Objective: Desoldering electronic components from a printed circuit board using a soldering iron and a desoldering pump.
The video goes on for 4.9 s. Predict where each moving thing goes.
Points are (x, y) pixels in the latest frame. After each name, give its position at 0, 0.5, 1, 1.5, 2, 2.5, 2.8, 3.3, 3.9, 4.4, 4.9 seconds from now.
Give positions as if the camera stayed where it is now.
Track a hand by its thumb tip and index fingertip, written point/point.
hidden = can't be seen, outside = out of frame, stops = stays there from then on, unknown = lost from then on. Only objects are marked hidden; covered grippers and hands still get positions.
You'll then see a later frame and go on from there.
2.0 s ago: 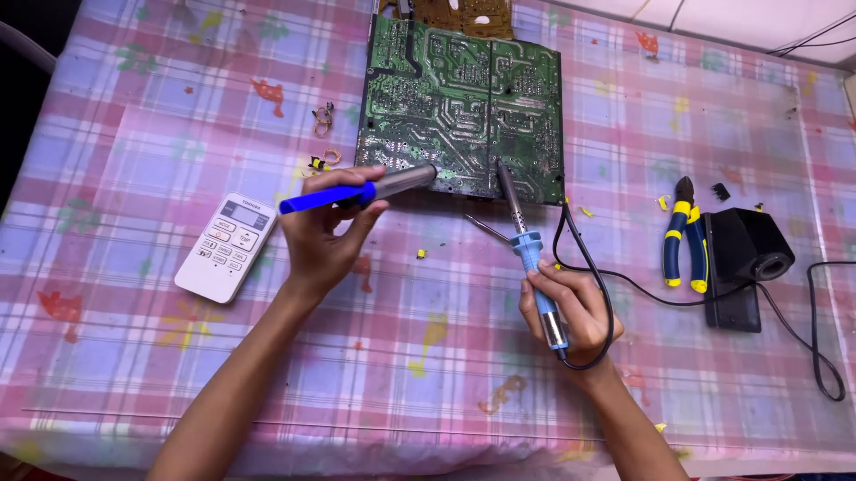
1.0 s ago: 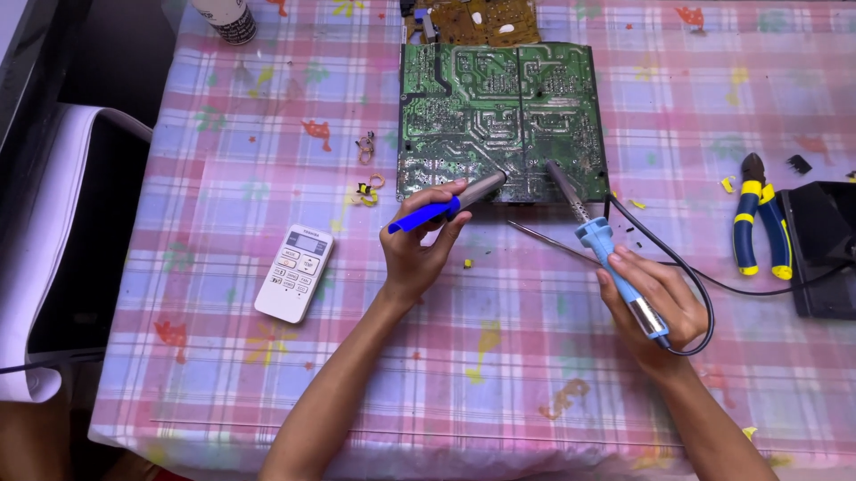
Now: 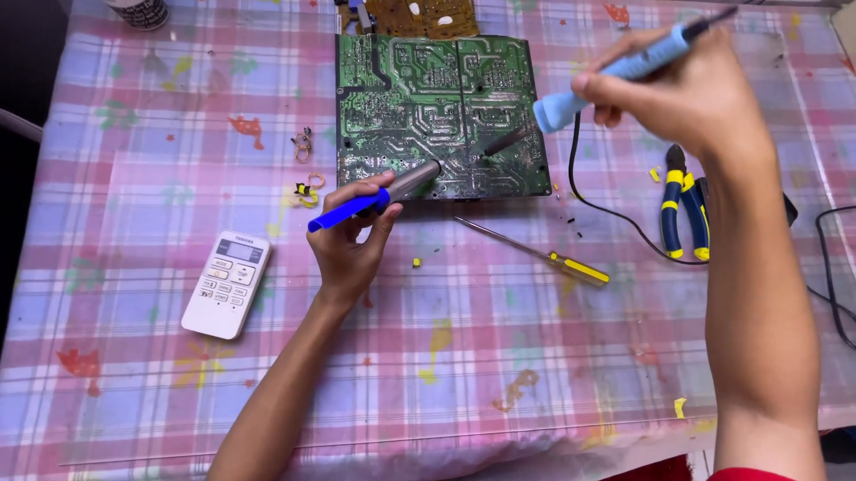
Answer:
blue and silver desoldering pump: (380, 199) (371, 197) (368, 192) (407, 209) (410, 210) (416, 208) (415, 211) (415, 202) (436, 174) (409, 103) (206, 189)
light blue soldering iron: (575, 102) (551, 53) (559, 44) (554, 49) (558, 42) (555, 40) (547, 40) (563, 52) (651, 131) (647, 141) (609, 158)
left hand: (397, 207)/(373, 191) (390, 206)/(367, 185) (386, 202)/(365, 180) (421, 220)/(407, 204) (428, 225)/(407, 205) (429, 225)/(413, 207) (429, 226)/(411, 208) (431, 217)/(411, 193) (450, 193)/(437, 165) (427, 118)/(416, 95) (178, 169)/(181, 171)
right hand: (576, 85)/(580, 80) (558, 30)/(564, 22) (561, 21)/(565, 25) (558, 16)/(569, 20) (557, 16)/(561, 24) (553, 14)/(560, 22) (542, 12)/(552, 20) (563, 22)/(570, 32) (690, 116)/(685, 129) (688, 131)/(680, 144) (647, 143)/(639, 158)

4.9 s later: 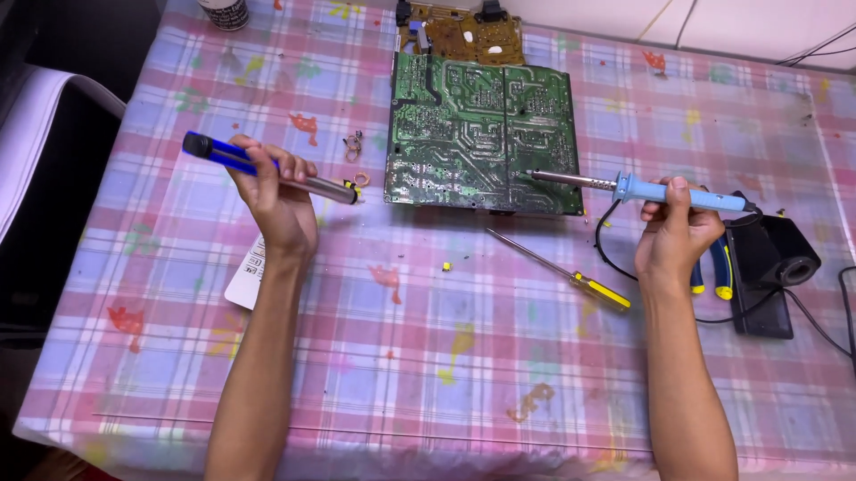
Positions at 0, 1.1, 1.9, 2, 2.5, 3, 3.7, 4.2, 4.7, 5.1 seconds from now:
blue and silver desoldering pump: (274, 170) (290, 188) (390, 191) (404, 197) (412, 206) (413, 205) (420, 210) (427, 213) (418, 212) (416, 209)
light blue soldering iron: (639, 190) (601, 196) (584, 232) (582, 237) (551, 260) (542, 266) (561, 257) (589, 223) (607, 171) (596, 161)
left hand: (255, 148)/(256, 150) (290, 192)/(258, 198) (408, 197)/(389, 186) (419, 205)/(404, 196) (430, 215)/(410, 200) (430, 212)/(411, 199) (438, 217)/(418, 204) (443, 223)/(429, 211) (434, 226)/(415, 205) (431, 221)/(410, 202)
right hand: (677, 179)/(668, 192) (635, 185)/(631, 196) (614, 237)/(609, 232) (606, 244)/(604, 240) (562, 283)/(562, 277) (549, 290)/(548, 284) (575, 273)/(577, 265) (610, 233)/(613, 222) (634, 158)/(631, 166) (619, 145)/(622, 152)

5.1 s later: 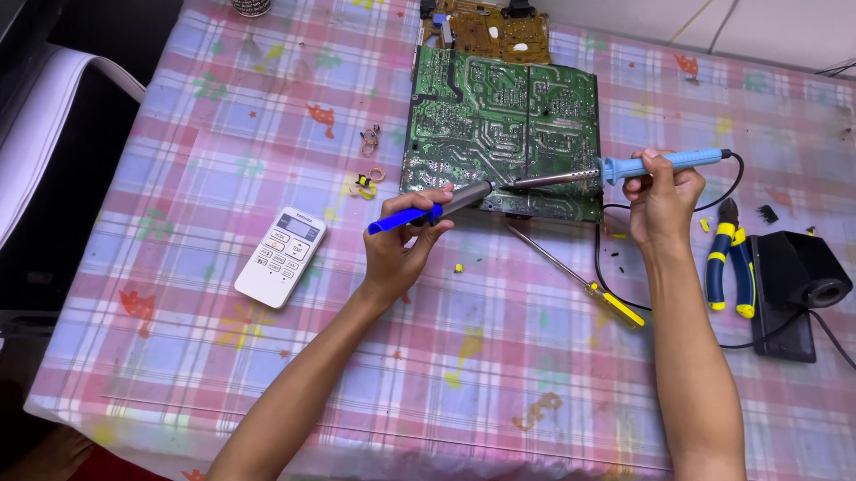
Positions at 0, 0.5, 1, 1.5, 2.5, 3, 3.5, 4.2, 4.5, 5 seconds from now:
blue and silver desoldering pump: (433, 211) (434, 211) (436, 212) (443, 219) (448, 227) stops
left hand: (448, 224)/(427, 203) (450, 224)/(429, 203) (453, 224)/(430, 203) (460, 234)/(437, 211) (466, 238)/(449, 227) (460, 232)/(444, 221) (462, 230)/(442, 220) (456, 240)/(441, 220) stops
right hand: (647, 152)/(649, 160) (641, 158)/(639, 166) (642, 158)/(643, 165) (639, 156)/(640, 161) (639, 161)/(647, 156) (641, 161)/(652, 160) (641, 157)/(648, 160) (641, 167)/(649, 165) (643, 169)/(652, 167) (644, 174)/(655, 173)

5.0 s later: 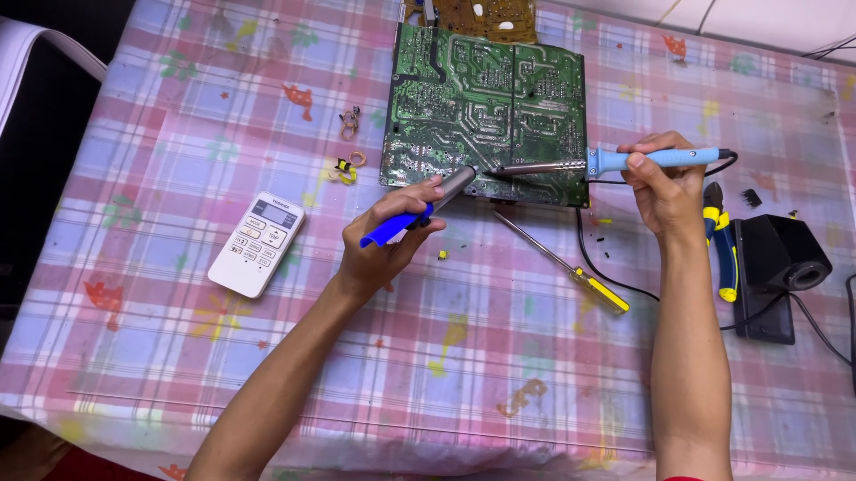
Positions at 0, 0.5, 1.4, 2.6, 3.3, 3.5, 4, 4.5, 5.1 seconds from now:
right hand: (630, 157)/(641, 156) (630, 155)/(643, 153) (626, 148)/(635, 144) (627, 148)/(624, 142) (634, 141)/(628, 142) (636, 138)/(630, 143) (640, 137)/(634, 142) (640, 136)/(633, 142) (641, 137)/(642, 147)

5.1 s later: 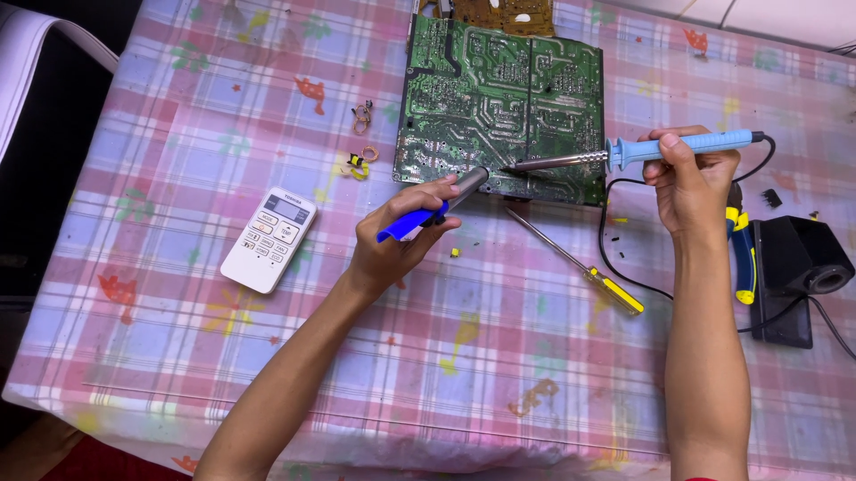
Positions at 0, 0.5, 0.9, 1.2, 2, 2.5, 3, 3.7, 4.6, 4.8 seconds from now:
blue and silver desoldering pump: (437, 208) (427, 200) (423, 200) (417, 195) (425, 196) (424, 192) (426, 193) (447, 191) (449, 89) (329, 91)
light blue soldering iron: (631, 152) (616, 121) (595, 112) (589, 102) (576, 97) (592, 101) (626, 195) (624, 202) (682, 203) (652, 196)
left hand: (453, 227)/(439, 202) (446, 219)/(427, 196) (442, 218)/(423, 196) (438, 214)/(415, 186) (444, 214)/(421, 188) (442, 210)/(422, 182) (447, 204)/(427, 186) (465, 202)/(452, 187) (468, 106)/(463, 80) (341, 82)/(335, 68)
right hand: (662, 135)/(662, 146) (632, 94)/(638, 103) (598, 99)/(603, 92) (583, 99)/(585, 93) (568, 93)/(575, 81) (598, 89)/(599, 77) (656, 190)/(654, 187) (656, 200)/(657, 195) (720, 205)/(720, 207) (687, 197)/(686, 200)

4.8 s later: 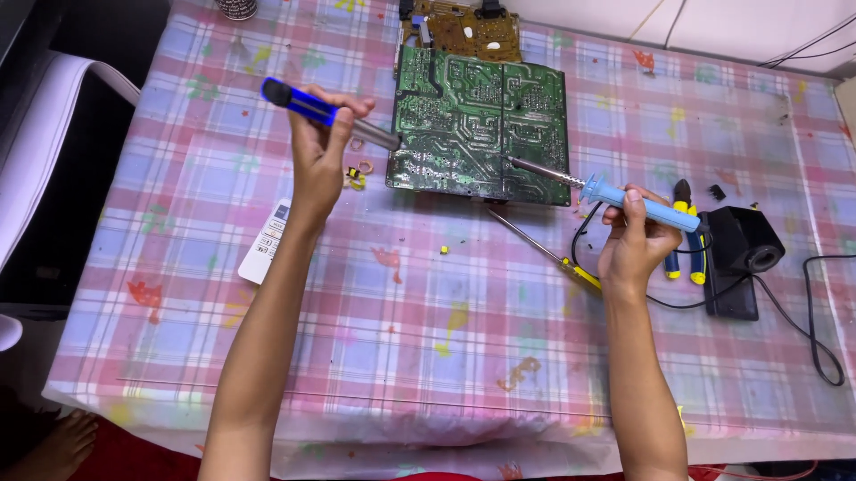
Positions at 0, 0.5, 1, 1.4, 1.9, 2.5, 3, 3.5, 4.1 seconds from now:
blue and silver desoldering pump: (334, 116) (296, 174) (320, 170) (327, 169) (303, 150) (334, 171) (305, 151) (332, 177) (332, 109)
left hand: (344, 109)/(339, 99) (247, 163)/(304, 183) (307, 152)/(294, 157) (322, 163)/(298, 169) (301, 138)/(280, 117) (299, 140)/(321, 127) (310, 140)/(295, 130) (328, 170)/(320, 168) (350, 97)/(312, 59)

